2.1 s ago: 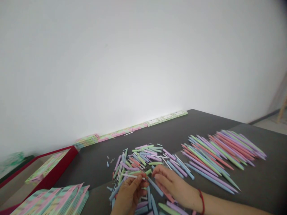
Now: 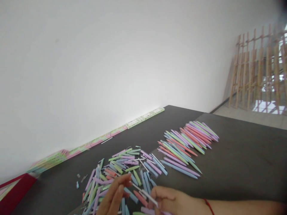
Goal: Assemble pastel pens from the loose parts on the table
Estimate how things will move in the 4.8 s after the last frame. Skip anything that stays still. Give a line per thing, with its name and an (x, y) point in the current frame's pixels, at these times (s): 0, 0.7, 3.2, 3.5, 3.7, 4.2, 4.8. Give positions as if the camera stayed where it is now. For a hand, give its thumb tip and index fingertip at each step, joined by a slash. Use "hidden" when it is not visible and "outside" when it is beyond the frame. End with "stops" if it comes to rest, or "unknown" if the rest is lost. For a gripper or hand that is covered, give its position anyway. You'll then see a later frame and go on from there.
purple pen upper tube: hidden (151, 169) (70, 193) (85, 191) (87, 190) (89, 189) (84, 203)
white pen refill: (144, 193) (158, 164) hidden hidden hidden hidden hidden
left hand: (124, 179)/(129, 177) (145, 168)/(149, 170) (74, 204)/(77, 201) (86, 203)/(89, 203) (89, 201)/(91, 203) (89, 201)/(91, 199) (96, 202)/(95, 208)
right hand: (156, 208)/(153, 209) (158, 170)/(157, 173) unknown

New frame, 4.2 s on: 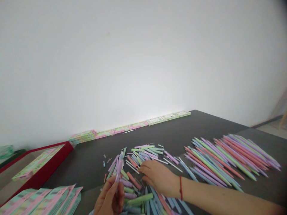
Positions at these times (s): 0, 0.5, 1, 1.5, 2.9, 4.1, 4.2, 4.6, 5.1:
purple pen upper tube: (119, 171) (115, 182) (116, 180) (120, 181) (137, 179) (131, 180) (130, 180) (130, 180) (132, 182)
small purple pen plunger: hidden hidden (152, 166) (148, 174) (149, 185) (146, 182) (146, 182) (146, 181) (147, 184)
left hand: (120, 182)/(120, 181) (125, 185)/(123, 190) (126, 181)/(126, 193) (131, 184)/(132, 179) (149, 186)/(147, 191) (143, 185)/(141, 189) (142, 185)/(141, 188) (141, 183)/(141, 188) (144, 185)/(143, 191)
right hand: (143, 181)/(137, 175) (146, 162)/(145, 162) (158, 168)/(156, 170) (158, 175)/(157, 176) (153, 187)/(154, 186) (152, 181)/(154, 180) (152, 180)/(154, 181) (151, 179)/(153, 181) (150, 184)/(151, 185)

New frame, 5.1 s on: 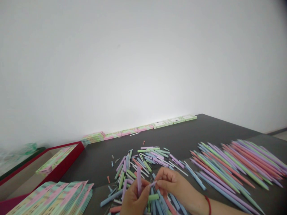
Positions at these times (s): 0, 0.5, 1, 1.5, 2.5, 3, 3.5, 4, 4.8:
purple tapered pen barrel: hidden hidden hidden hidden outside (178, 191) (169, 194) (171, 193) (171, 189)
purple pen upper tube: (139, 182) (142, 181) (148, 181) (153, 182) (148, 186) (150, 195) (154, 197) (155, 197) (153, 214)
white pen refill: hidden hidden hidden hidden outside (164, 194) hidden hidden (161, 202)
small purple pen plunger: (153, 184) (156, 176) (159, 169) (156, 172) hidden hidden hidden hidden hidden
right hand: (156, 184)/(157, 185) (156, 192)/(153, 193) (158, 175)/(159, 175) (157, 180)/(154, 175) outside (179, 193)/(179, 194) (169, 196)/(170, 197) (170, 196)/(172, 198) (168, 198)/(165, 197)

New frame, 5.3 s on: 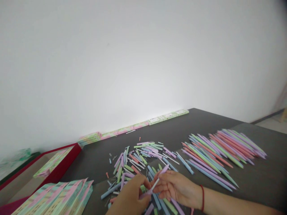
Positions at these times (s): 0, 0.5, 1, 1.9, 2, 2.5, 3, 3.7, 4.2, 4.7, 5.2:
purple tapered pen barrel: (164, 171) (166, 158) (166, 159) (167, 164) (165, 170) (162, 165) (163, 168) (171, 165) (170, 163) (170, 159) (169, 154)
purple pen upper tube: (146, 195) (140, 182) (140, 176) (148, 169) (148, 170) (156, 179) (143, 172) (151, 180) (153, 181) (153, 179) (135, 169)
white pen refill: (155, 184) (160, 174) (160, 176) hidden hidden hidden hidden hidden hidden (160, 169) (163, 166)
left hand: (146, 196)/(149, 192) (149, 172)/(152, 169) (141, 166)/(139, 164) (147, 171)/(145, 169) (148, 171)/(146, 170) (153, 175)/(153, 177) (146, 174)/(146, 174) (148, 183)/(152, 181) (148, 184)/(152, 183) (149, 183)/(154, 181) (136, 166)/(138, 165)
right hand: (157, 175)/(155, 180) (161, 163)/(160, 168) (159, 166)/(159, 171) (162, 171)/(155, 168) (162, 173)/(154, 171) (161, 169)/(158, 173) (161, 172)/(155, 168) (163, 169)/(160, 175) (163, 167)/(160, 173) (163, 163)/(159, 167) (163, 159)/(161, 162)

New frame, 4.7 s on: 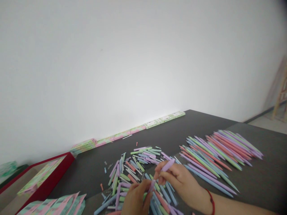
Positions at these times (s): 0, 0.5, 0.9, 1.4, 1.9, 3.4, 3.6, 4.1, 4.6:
purple pen upper tube: (151, 188) (132, 178) (133, 181) hidden hidden hidden hidden hidden hidden
white pen refill: (157, 178) (161, 174) (160, 184) (162, 182) (161, 184) (165, 179) (165, 180) (164, 179) (160, 177)
left hand: (147, 193)/(152, 190) (133, 175)/(134, 174) (134, 180)/(134, 179) (140, 203)/(142, 207) (149, 200)/(150, 199) (133, 184)/(137, 175) (131, 181)/(135, 182) (141, 177)/(143, 178) (150, 184)/(145, 187)
right hand: (161, 171)/(157, 176) (161, 166)/(159, 170) (159, 176)/(157, 178) (160, 174)/(159, 176) (159, 175)/(158, 178) (162, 172)/(161, 175) (162, 171)/(161, 174) (162, 171)/(162, 173) (166, 166)/(162, 168)

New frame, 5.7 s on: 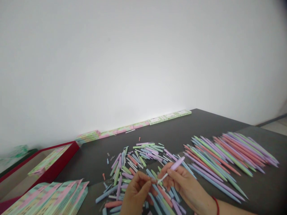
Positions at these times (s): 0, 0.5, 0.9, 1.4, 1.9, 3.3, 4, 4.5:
purple tapered pen barrel: (177, 164) (170, 165) (169, 160) (166, 178) (172, 170) (165, 173) (165, 168) (155, 181)
purple pen upper tube: hidden hidden hidden (150, 197) (149, 193) (153, 184) (153, 182) (140, 172)
white pen refill: (164, 177) (167, 185) (169, 177) (172, 185) (174, 194) hidden hidden hidden
left hand: (152, 178)/(147, 181) outside unknown
right hand: (167, 167)/(163, 172) (163, 175)/(161, 180) (164, 170)/(162, 174) (176, 196)/(174, 200) (167, 177)/(164, 186) (169, 191)/(172, 199) (167, 182)/(169, 187) (153, 201)/(152, 199)

